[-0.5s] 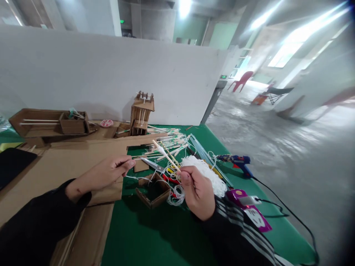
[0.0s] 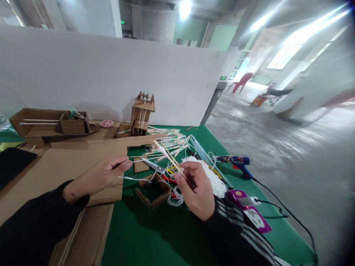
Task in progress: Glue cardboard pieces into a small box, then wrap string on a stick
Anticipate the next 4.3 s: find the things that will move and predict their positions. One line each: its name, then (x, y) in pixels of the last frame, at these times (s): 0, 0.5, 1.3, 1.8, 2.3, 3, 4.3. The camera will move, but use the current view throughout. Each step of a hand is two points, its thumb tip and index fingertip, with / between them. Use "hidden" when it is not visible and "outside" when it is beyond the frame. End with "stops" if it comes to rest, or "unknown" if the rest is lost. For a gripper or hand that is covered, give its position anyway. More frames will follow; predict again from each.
wooden stick with white string winding: (169, 158) (167, 161) (158, 168) (156, 174) (150, 177) stops
right hand: (179, 173)/(179, 171) (177, 176)/(177, 178) (175, 181)/(170, 184) (168, 187)/(172, 184) (168, 187)/(165, 192) (167, 189)/(165, 191) (167, 188)/(164, 189)

